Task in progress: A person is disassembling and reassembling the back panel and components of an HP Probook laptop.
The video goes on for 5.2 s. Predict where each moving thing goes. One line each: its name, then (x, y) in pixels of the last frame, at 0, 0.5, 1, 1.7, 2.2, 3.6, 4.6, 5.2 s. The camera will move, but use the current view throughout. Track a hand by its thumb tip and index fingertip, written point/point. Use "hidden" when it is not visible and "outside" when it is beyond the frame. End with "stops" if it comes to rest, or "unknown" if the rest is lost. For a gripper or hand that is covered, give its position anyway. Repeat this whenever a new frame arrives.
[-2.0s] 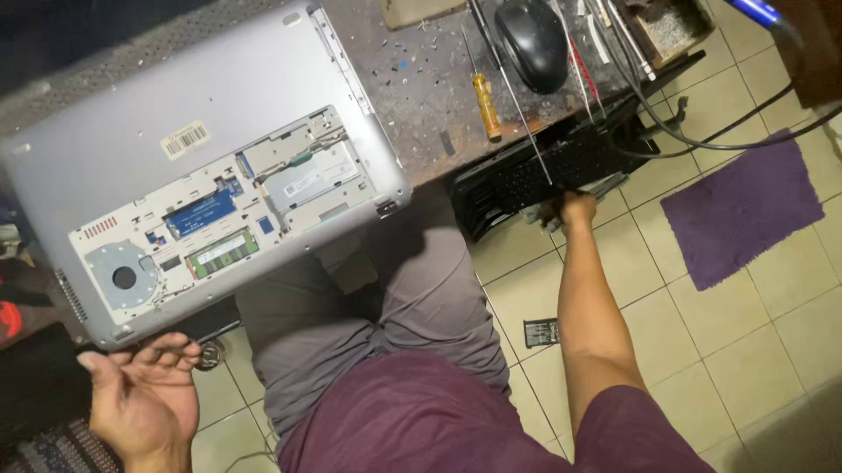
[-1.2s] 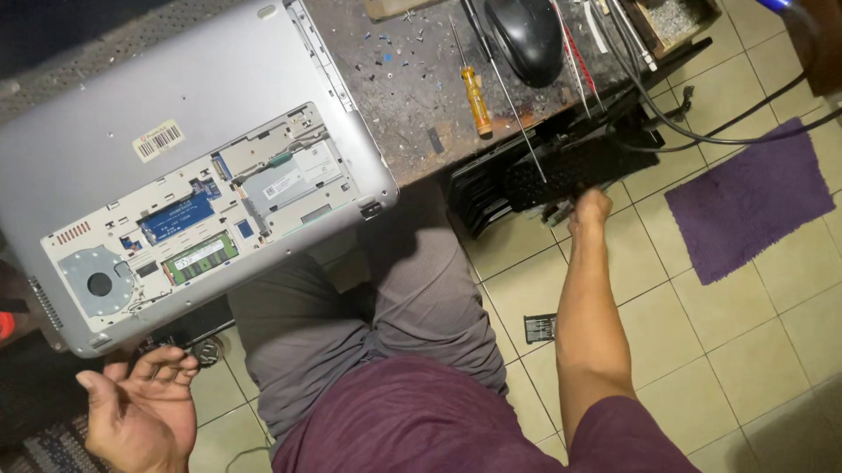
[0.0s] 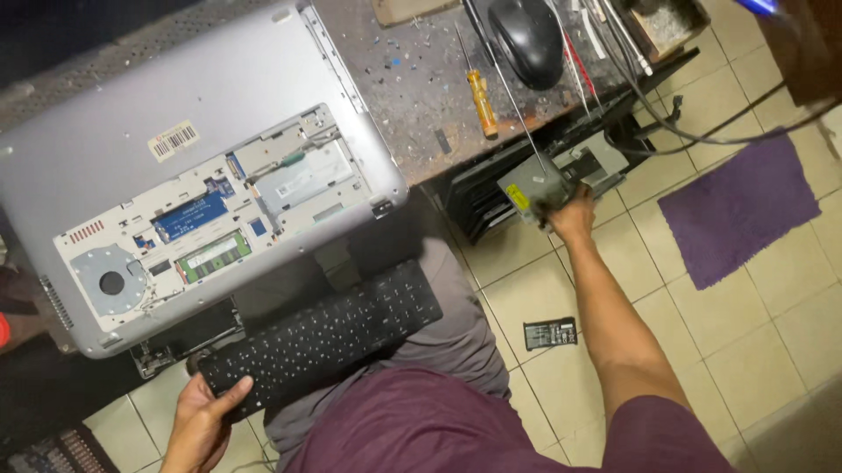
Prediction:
black laptop keyboard: (322, 342) (328, 337) (328, 333) (323, 337) (322, 339) (296, 343) stops
left hand: (246, 380)/(237, 365) (257, 375)/(236, 349) (255, 368)/(237, 344) (216, 368)/(205, 357) (221, 369)/(207, 357) (116, 309)/(126, 306) (114, 321)/(146, 305) (119, 309)/(116, 294)
right hand: (530, 201)/(575, 178) (516, 207)/(557, 156) (510, 199)/(550, 166) (566, 165)/(572, 166) (564, 162)/(575, 154) (125, 278)/(120, 270) (133, 280)/(124, 274) (123, 311)/(121, 284)

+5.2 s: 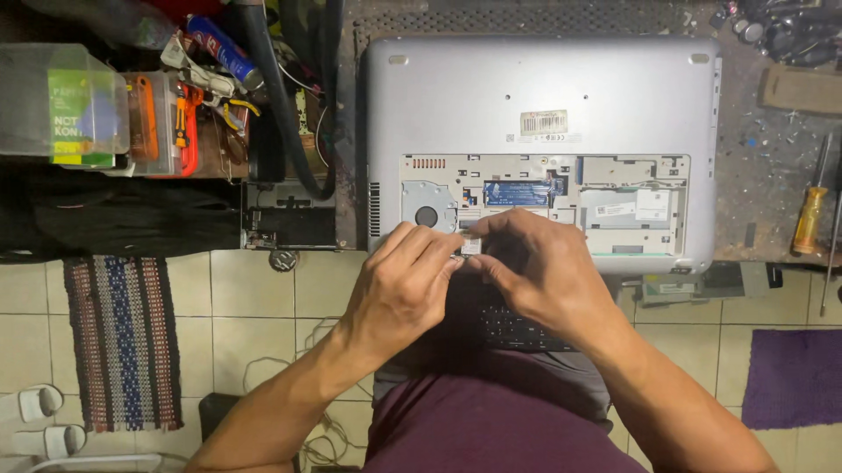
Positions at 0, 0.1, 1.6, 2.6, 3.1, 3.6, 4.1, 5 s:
long black-handled screwdriver: (835, 223) (835, 223) (835, 223) (835, 223) (835, 223) outside outside outside
left hand: (456, 254)/(466, 242) (455, 251)/(464, 245) (462, 247)/(469, 247) (474, 255)/(481, 253) (466, 253)/(484, 250) (476, 251)/(483, 245) (473, 242)/(481, 245) (480, 247)/(485, 241)
right hand: (470, 263)/(475, 236) (474, 259)/(470, 239) (486, 245)/(473, 248) (493, 252)/(497, 250) (502, 254)/(493, 245) outside outside outside

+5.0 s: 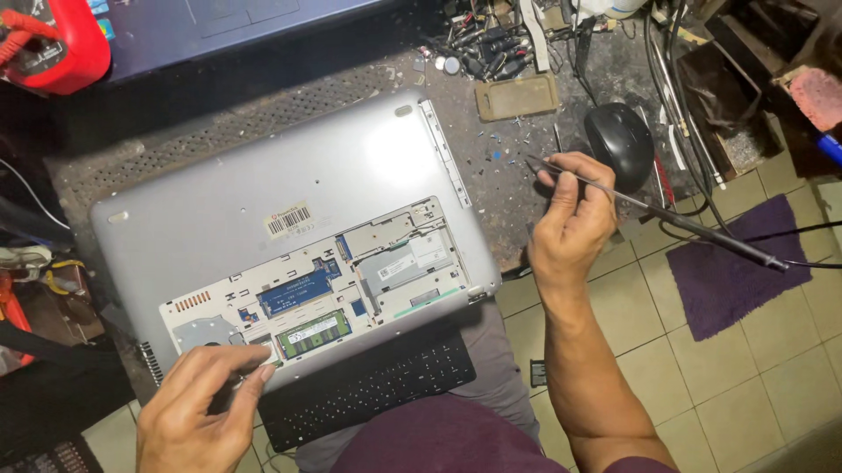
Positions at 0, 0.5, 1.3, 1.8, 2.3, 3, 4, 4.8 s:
long black-handled screwdriver: (664, 215) (710, 189) (669, 185) (724, 178) (702, 189) (586, 209) (406, 362) (372, 358)
left hand: (264, 363)/(266, 354) (263, 360)/(265, 352) (264, 371)/(264, 362) (275, 386)/(267, 366) (276, 379)/(269, 364) (364, 345)/(356, 325) (241, 375)/(218, 346) (238, 376)/(257, 377)
right hand: (574, 172)/(558, 160) (603, 156)/(592, 145) (559, 171)/(550, 166) (608, 157)/(602, 148) (593, 178)/(583, 177) (480, 261)/(471, 247) (262, 371)/(251, 371) (290, 357)/(258, 369)

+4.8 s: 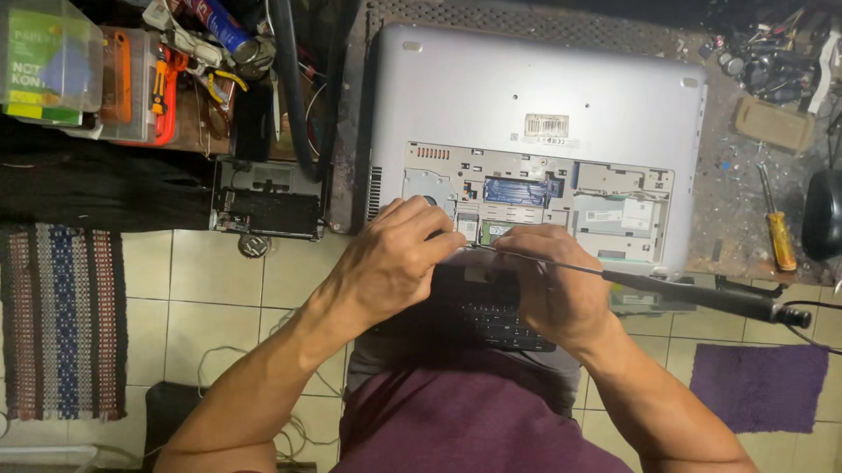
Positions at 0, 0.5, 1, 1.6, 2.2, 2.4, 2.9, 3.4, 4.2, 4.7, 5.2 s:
long black-handled screwdriver: (612, 276) (587, 279) (579, 271) outside outside outside (821, 274) (765, 304) (706, 313) (605, 272) (571, 293)
left hand: (431, 241)/(456, 248) (441, 238)/(454, 250) (441, 240)/(459, 247) (432, 240)/(468, 232) (462, 252)/(475, 233) (465, 286)/(483, 236) (563, 252)/(567, 230) (525, 229)/(521, 226) (487, 246)/(485, 180) (424, 221)/(459, 236) (425, 221)/(460, 237)
right hand: (519, 243)/(503, 237) (503, 244)/(486, 247) (488, 240)/(483, 254) outside/(839, 219) (812, 198)/(791, 199) (814, 199)/(799, 200) (654, 252)/(644, 245) (605, 259)/(614, 248) (543, 245)/(548, 248) (499, 241)/(490, 245) (490, 245)/(479, 255)

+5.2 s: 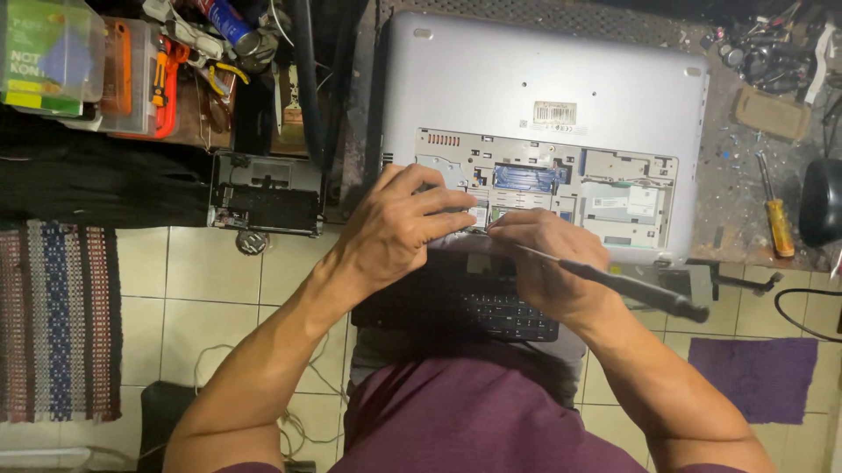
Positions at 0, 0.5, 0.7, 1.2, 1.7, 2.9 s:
long black-handled screwdriver: (585, 272) (545, 240) (537, 234) (572, 254) (554, 250) (624, 257)
left hand: (436, 206)/(471, 221) (512, 253)/(532, 238) (521, 247)/(534, 249) (482, 285)/(503, 206) (444, 229)/(465, 230) (412, 235)/(450, 238)
right hand: (503, 227)/(493, 237) (489, 251)/(512, 229) (501, 243)/(519, 218) (573, 283)/(593, 218) (547, 287)/(567, 238) (579, 239)/(576, 236)

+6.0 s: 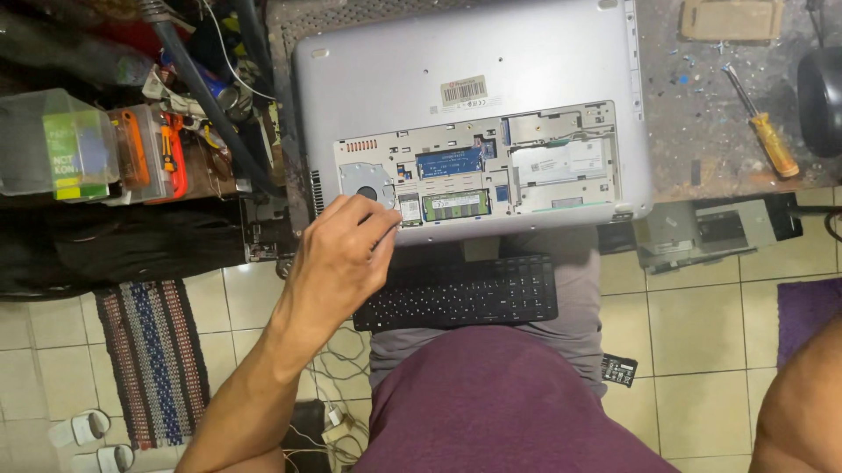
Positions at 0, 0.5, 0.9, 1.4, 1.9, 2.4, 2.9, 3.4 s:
left hand: (391, 226)/(402, 223) (371, 234)/(396, 233) (382, 234)/(404, 213) (379, 230)/(413, 203) (390, 225)/(409, 168) (394, 226)/(411, 171) (393, 225)/(419, 182) (392, 226)/(421, 186)

